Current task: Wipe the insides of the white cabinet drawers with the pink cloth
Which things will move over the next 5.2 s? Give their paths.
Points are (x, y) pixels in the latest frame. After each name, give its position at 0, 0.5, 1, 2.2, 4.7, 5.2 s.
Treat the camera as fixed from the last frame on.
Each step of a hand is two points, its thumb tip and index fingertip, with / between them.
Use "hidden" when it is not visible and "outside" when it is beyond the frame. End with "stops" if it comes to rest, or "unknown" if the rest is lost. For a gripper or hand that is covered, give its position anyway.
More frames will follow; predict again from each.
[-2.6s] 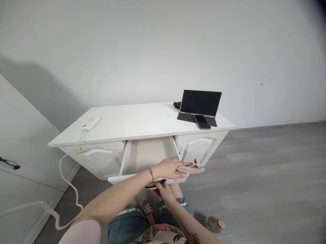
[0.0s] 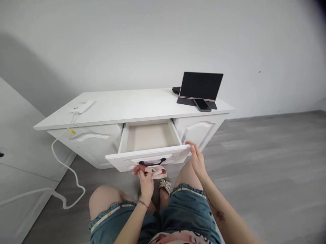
pink patterned cloth: (150, 171) (179, 162) (170, 156) (123, 169) hidden (161, 192)
white drawer with black handle: (149, 156) (149, 158) (149, 157) (150, 156) (150, 130) (150, 130)
left hand: (148, 177)/(152, 170) (183, 168)/(186, 163) (172, 163)/(176, 158) (128, 175)/(130, 169) unknown
right hand: (193, 146)/(187, 143) (195, 143)/(187, 143) (194, 143)/(187, 145) (193, 144)/(187, 146) (151, 137)/(154, 132) (172, 186)/(166, 185)

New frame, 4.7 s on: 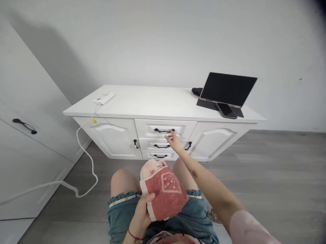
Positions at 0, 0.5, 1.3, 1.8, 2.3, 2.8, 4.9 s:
pink patterned cloth: hidden (175, 195) (158, 210) (153, 203) (156, 190) (160, 193) (154, 154)
white drawer with black handle: (161, 144) (161, 144) (161, 144) (161, 144) (163, 144) (163, 149) (165, 172)
right hand: (166, 137)/(169, 131) (188, 192)/(180, 190) (166, 207)/(162, 219) (178, 163)/(176, 167) (163, 152)/(163, 145) (163, 157)/(161, 153) (163, 180)/(157, 177)

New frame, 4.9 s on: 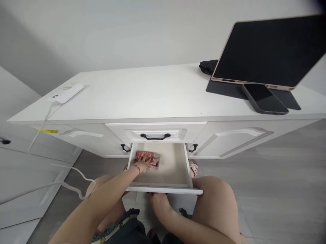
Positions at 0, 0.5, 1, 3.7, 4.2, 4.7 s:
pink patterned cloth: (149, 159) (154, 155) (159, 150) (132, 170) (123, 205) (132, 187)
white drawer with black handle: (160, 188) (160, 188) (160, 188) (154, 195) (156, 181) (155, 169)

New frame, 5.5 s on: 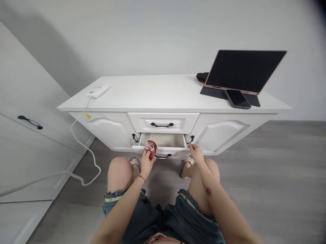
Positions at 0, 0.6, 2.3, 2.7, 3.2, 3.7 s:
pink patterned cloth: (151, 148) (185, 148) hidden (163, 149) (171, 149) (139, 147)
left hand: (153, 156)/(154, 152) (182, 158)/(185, 153) unknown
right hand: (189, 144)/(187, 148) (196, 142)/(190, 147) (190, 144)/(189, 147) stops

